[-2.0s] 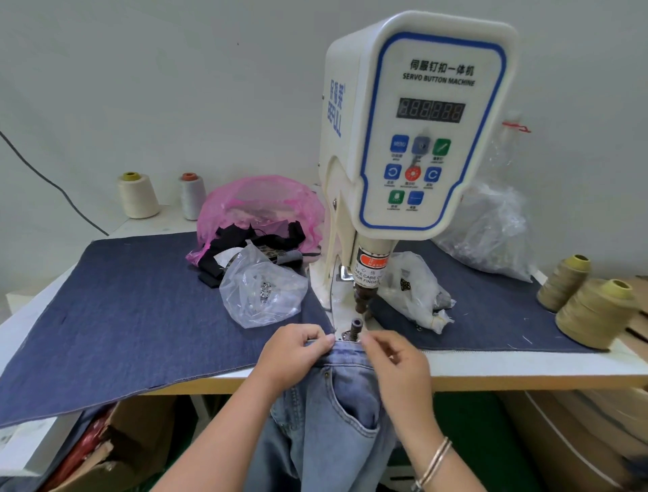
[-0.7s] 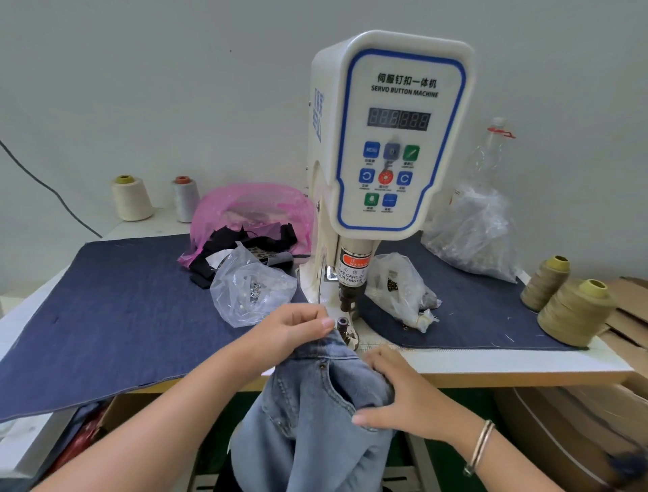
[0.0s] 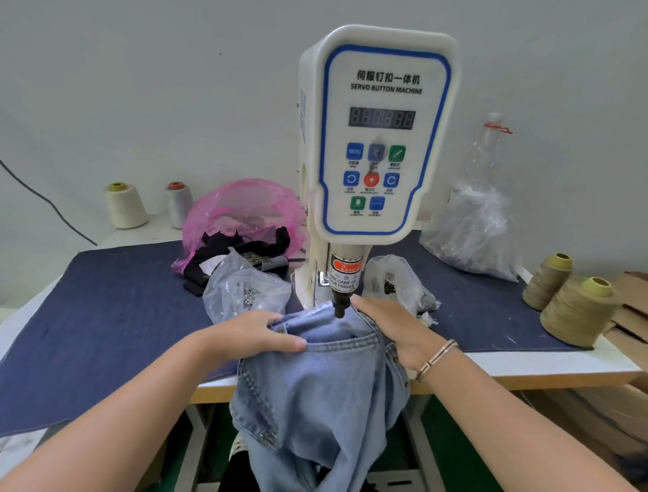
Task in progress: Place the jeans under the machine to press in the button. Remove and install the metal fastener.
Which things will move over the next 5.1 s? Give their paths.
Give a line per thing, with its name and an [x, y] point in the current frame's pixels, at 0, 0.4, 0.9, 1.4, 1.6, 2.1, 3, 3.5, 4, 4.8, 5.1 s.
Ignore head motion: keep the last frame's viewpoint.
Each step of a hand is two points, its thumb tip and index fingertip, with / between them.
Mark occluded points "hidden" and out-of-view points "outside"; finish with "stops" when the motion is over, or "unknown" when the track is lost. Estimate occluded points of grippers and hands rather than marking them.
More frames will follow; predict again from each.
light blue jeans: [322, 396] [318, 382] [318, 387] [317, 388] [316, 388] [316, 424] [317, 413] [314, 430] [313, 427] [296, 433] [302, 432]
left hand: [308, 344]/[307, 344] [288, 315]/[294, 309] [295, 326]/[294, 313] [294, 330]/[294, 313] [300, 325]/[298, 315] [308, 347]/[287, 359] [304, 344]/[288, 354] [311, 359]/[284, 369] [309, 356]/[283, 364] stops
right hand: [346, 298]/[336, 311] [327, 295]/[326, 306] [328, 298]/[334, 310] [327, 301]/[328, 309] [332, 305]/[329, 313] [402, 292]/[395, 299] [388, 295]/[395, 290] [397, 288]/[397, 296] [346, 313]/[341, 334] [314, 355]/[297, 345] [262, 288]/[245, 293]

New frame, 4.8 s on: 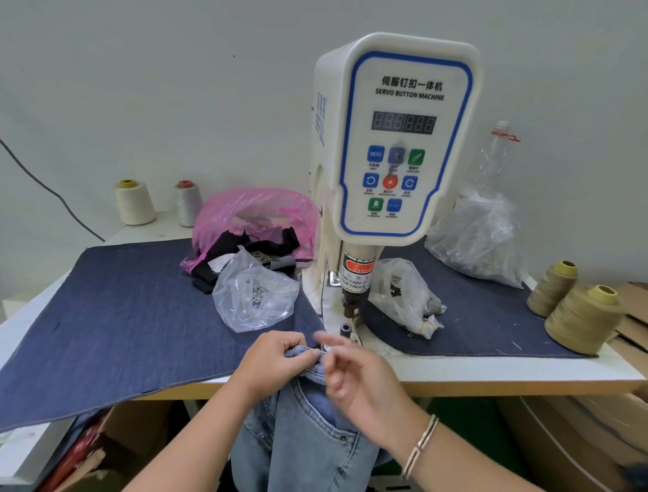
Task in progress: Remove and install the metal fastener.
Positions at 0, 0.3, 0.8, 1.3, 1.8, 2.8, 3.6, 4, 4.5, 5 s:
light blue jeans: [304, 431] [309, 430] [302, 423] [307, 423] [308, 430] [317, 426] [313, 432] [303, 420] [342, 428] [336, 409]
left hand: [315, 354]/[290, 363] [313, 354]/[290, 363] [307, 357]/[281, 361] [310, 357]/[286, 362] [312, 358]/[286, 363] [317, 349]/[289, 361] [302, 319]/[295, 333] [277, 279]/[275, 293] [337, 368]/[326, 370] [321, 335]/[314, 343]
right hand: [323, 353]/[307, 343] [271, 287]/[254, 291] [263, 291]/[258, 288] [257, 292]/[249, 286] [274, 310]/[272, 315] [360, 328]/[349, 321] [339, 374]/[339, 385] [333, 370]/[339, 383] [368, 333]/[368, 345] [355, 322]/[349, 332]

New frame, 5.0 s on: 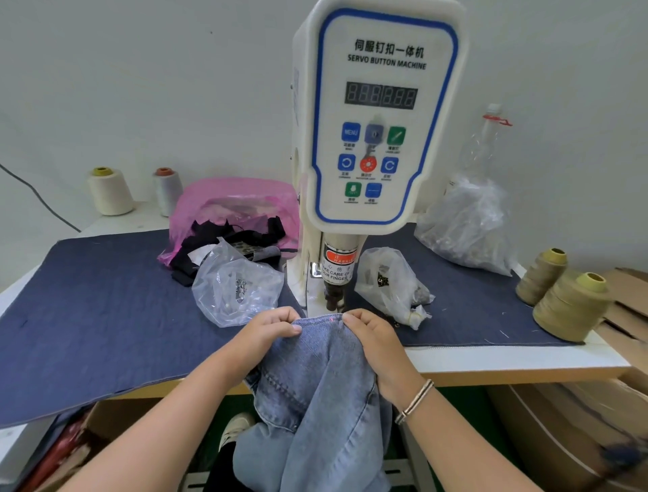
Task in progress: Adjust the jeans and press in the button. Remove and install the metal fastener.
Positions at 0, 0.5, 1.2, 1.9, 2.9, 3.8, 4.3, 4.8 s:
light blue jeans: [319, 404] [318, 408] [293, 432] [294, 425] [293, 428] [296, 432] stops
left hand: [303, 328]/[296, 337] [305, 331]/[302, 338] [295, 313]/[287, 343] [293, 315]/[281, 343] [293, 315]/[280, 343] [294, 313]/[281, 341] [295, 314]/[281, 342] [289, 326]/[292, 341]
right hand: [340, 314]/[333, 324] [341, 316]/[337, 327] [379, 295]/[370, 306] [373, 291]/[384, 286] [381, 294]/[391, 283] [340, 307]/[343, 322] [334, 312]/[328, 316] [276, 320]/[260, 313]

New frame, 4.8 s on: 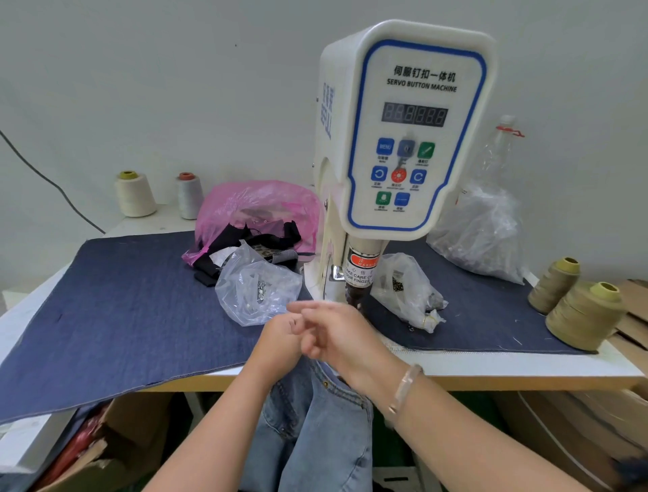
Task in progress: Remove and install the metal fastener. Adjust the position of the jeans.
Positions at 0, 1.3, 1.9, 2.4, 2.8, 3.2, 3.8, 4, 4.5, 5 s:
light blue jeans: [314, 431] [315, 431] [313, 436] [314, 437] [314, 439] [310, 435] [370, 405] [385, 397] [400, 402] [430, 434]
left hand: [308, 327]/[311, 341] [310, 337]/[308, 347] [316, 337]/[316, 346] [321, 324]/[306, 346] [320, 323]/[305, 346] [323, 322]/[309, 347] [316, 336]/[321, 326] [327, 389]/[337, 359] [370, 313]/[338, 321] [370, 306]/[382, 310]
right hand: [300, 320]/[285, 313] [273, 287]/[277, 290] [305, 334]/[306, 337] [363, 324]/[366, 327] [361, 324]/[365, 325] [353, 346]/[349, 342] [403, 310]/[389, 297] [432, 297]/[414, 278] [478, 296]/[463, 275] [426, 336]/[414, 337]

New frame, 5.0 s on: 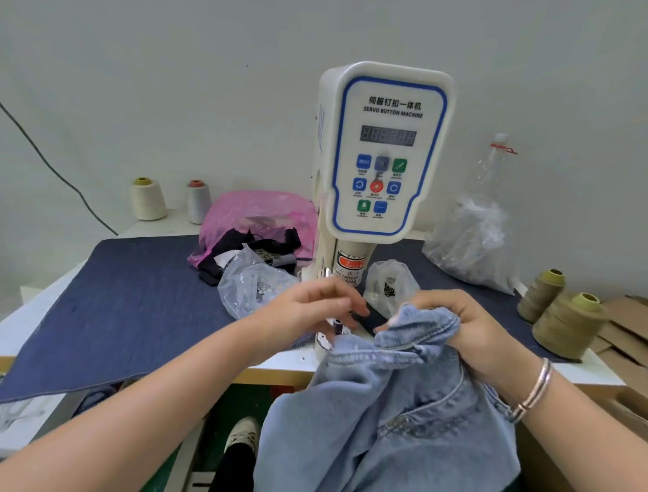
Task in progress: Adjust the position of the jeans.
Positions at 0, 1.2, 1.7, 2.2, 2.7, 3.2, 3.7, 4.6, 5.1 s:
light blue jeans: [395, 411] [332, 404] [333, 398] [330, 398] [334, 395] [341, 395] [336, 397] [337, 399] [330, 401]
small metal rivet cap: hidden hidden hidden hidden hidden hidden hidden [340, 320] [333, 347]
left hand: [353, 302]/[364, 307] [295, 329]/[303, 326] [300, 294]/[299, 284] [307, 340]/[303, 341] [320, 322]/[316, 322] [323, 355]/[317, 347] [303, 333]/[291, 352] [299, 337]/[285, 356] [298, 328]/[277, 358]
right hand: [397, 327]/[385, 327] [343, 337]/[330, 340] [345, 299]/[335, 310] [340, 308]/[355, 319] [348, 303]/[338, 312] [355, 299]/[346, 302] [350, 308]/[345, 315] [352, 310]/[348, 316] [349, 327]/[354, 336]

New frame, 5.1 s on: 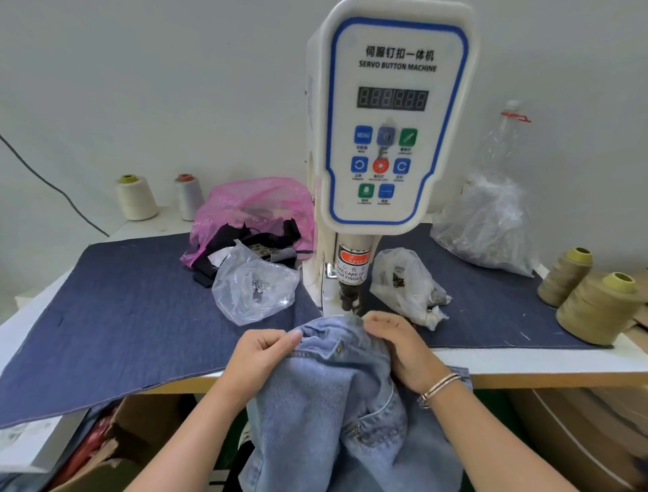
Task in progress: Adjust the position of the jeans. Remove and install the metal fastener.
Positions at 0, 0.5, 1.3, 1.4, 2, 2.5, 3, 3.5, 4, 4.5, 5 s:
light blue jeans: [339, 411] [336, 398] [336, 414] [337, 410] [338, 410] [337, 408] [328, 420] [325, 422] [322, 423] stops
small metal rivet cap: [339, 350] [320, 349] [321, 392] [322, 380] [321, 370] stops
left hand: [300, 331]/[279, 366] [281, 332]/[260, 356] [310, 343]/[278, 363] [309, 336]/[277, 359] [299, 327]/[272, 351] stops
right hand: [356, 327]/[362, 337] [397, 282]/[395, 287] [392, 277]/[396, 282] [396, 278]/[397, 286] [404, 280]/[400, 290] [399, 277]/[397, 282] [348, 317]/[348, 321] [348, 309]/[340, 311] [353, 313]/[342, 313] [345, 309]/[341, 310] [345, 312]/[344, 310]

